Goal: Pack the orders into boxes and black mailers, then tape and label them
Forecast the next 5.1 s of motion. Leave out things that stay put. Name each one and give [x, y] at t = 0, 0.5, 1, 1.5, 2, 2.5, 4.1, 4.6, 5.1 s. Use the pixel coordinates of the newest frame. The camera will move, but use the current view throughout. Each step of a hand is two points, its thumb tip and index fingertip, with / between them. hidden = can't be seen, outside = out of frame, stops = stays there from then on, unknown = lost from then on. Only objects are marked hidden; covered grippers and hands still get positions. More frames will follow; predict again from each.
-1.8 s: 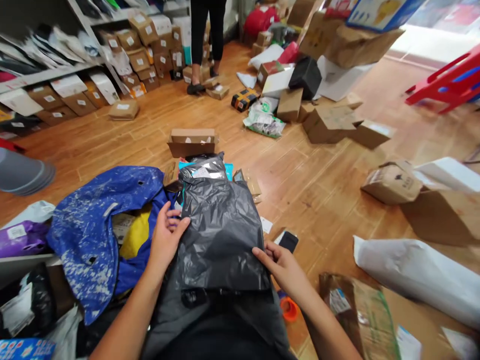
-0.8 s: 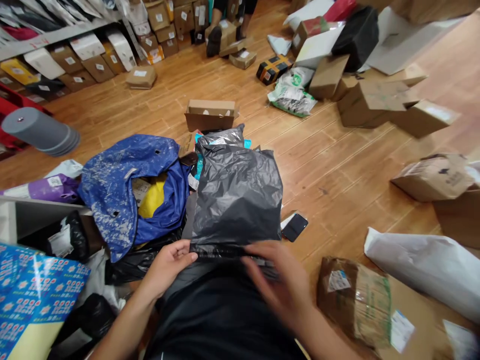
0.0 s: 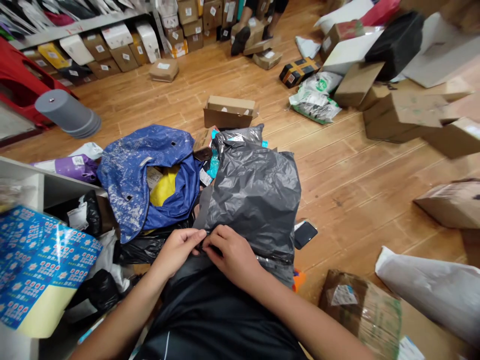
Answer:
black plastic mailer bag: [253, 208] [247, 202] [245, 204] [240, 205] [249, 210] [245, 191] [235, 205] [236, 186] [240, 185]
left hand: [207, 232]/[207, 243] [209, 222]/[205, 229] [192, 212]/[194, 202] [205, 216]/[225, 216] [230, 204]/[240, 200] [224, 189]/[217, 203] [201, 183]/[206, 186] [172, 176]/[198, 174] [219, 133]/[237, 153]
right hand: [206, 247]/[204, 249] [303, 265]/[299, 269] unknown

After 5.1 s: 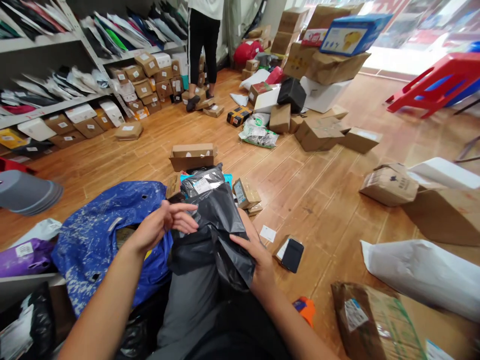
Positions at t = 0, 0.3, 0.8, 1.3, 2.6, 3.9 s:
black plastic mailer bag: [210, 233] [213, 231] [231, 240] [233, 244] [244, 263] [207, 255]
left hand: [170, 201]/[197, 206] [220, 199]/[222, 183] [207, 204]/[202, 203] [211, 209]/[208, 197] [217, 231]/[216, 236] [203, 277]/[215, 261]

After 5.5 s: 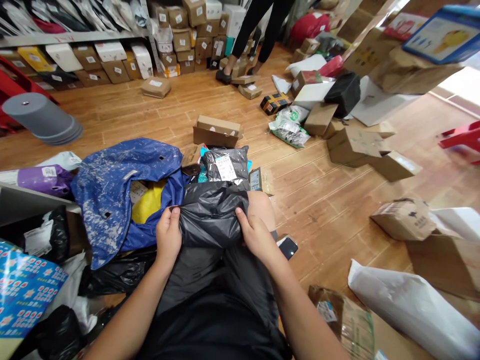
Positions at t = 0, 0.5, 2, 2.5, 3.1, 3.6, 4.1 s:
black plastic mailer bag: [211, 214] [207, 213] [251, 201] [273, 215] [268, 219] [268, 219] [260, 217]
left hand: [178, 209]/[182, 214] [183, 202]/[184, 208] [226, 182]/[217, 179] [260, 198]/[248, 191] [257, 204]/[245, 200] [256, 210]/[248, 202] [250, 195]/[234, 188]
right hand: [235, 207]/[237, 229] [230, 206]/[236, 214] [296, 201]/[274, 201] [305, 202]/[283, 198] [293, 205]/[277, 203] [294, 209]/[279, 206] [284, 211]/[273, 211]

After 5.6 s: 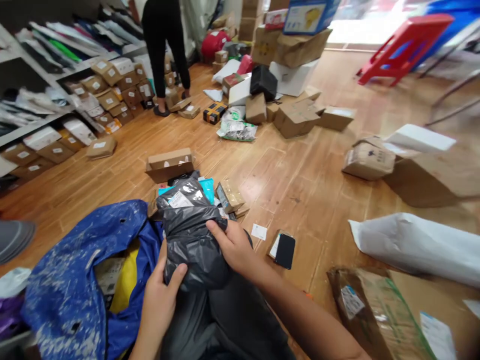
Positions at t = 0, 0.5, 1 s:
black plastic mailer bag: [195, 248] [191, 230] [186, 167]
left hand: [184, 257]/[176, 241] [167, 233]/[167, 235] [160, 166]/[172, 177]
right hand: [208, 222]/[206, 235] [223, 203]/[210, 203] [196, 147]/[192, 153]

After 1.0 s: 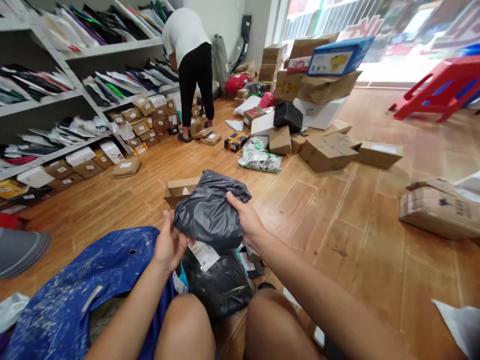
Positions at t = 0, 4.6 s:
black plastic mailer bag: [211, 211] [205, 358]
left hand: [183, 211]/[193, 221] outside
right hand: [225, 189]/[219, 194] outside

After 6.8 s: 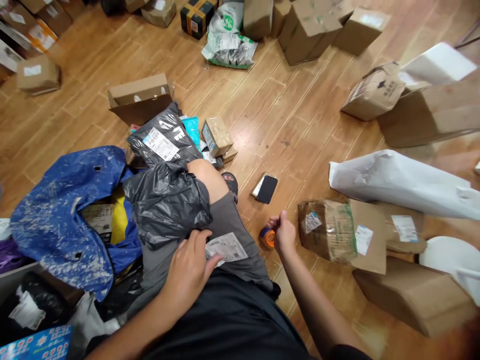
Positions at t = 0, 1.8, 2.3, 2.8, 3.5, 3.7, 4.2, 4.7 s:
white shipping label: [224, 249] [140, 226] [132, 221] [125, 217] [131, 230] [133, 234] [136, 264] [141, 308]
left hand: [217, 253]/[212, 235] [114, 235]/[127, 210] unknown
right hand: [283, 209]/[270, 220] [150, 231]/[161, 223] unknown

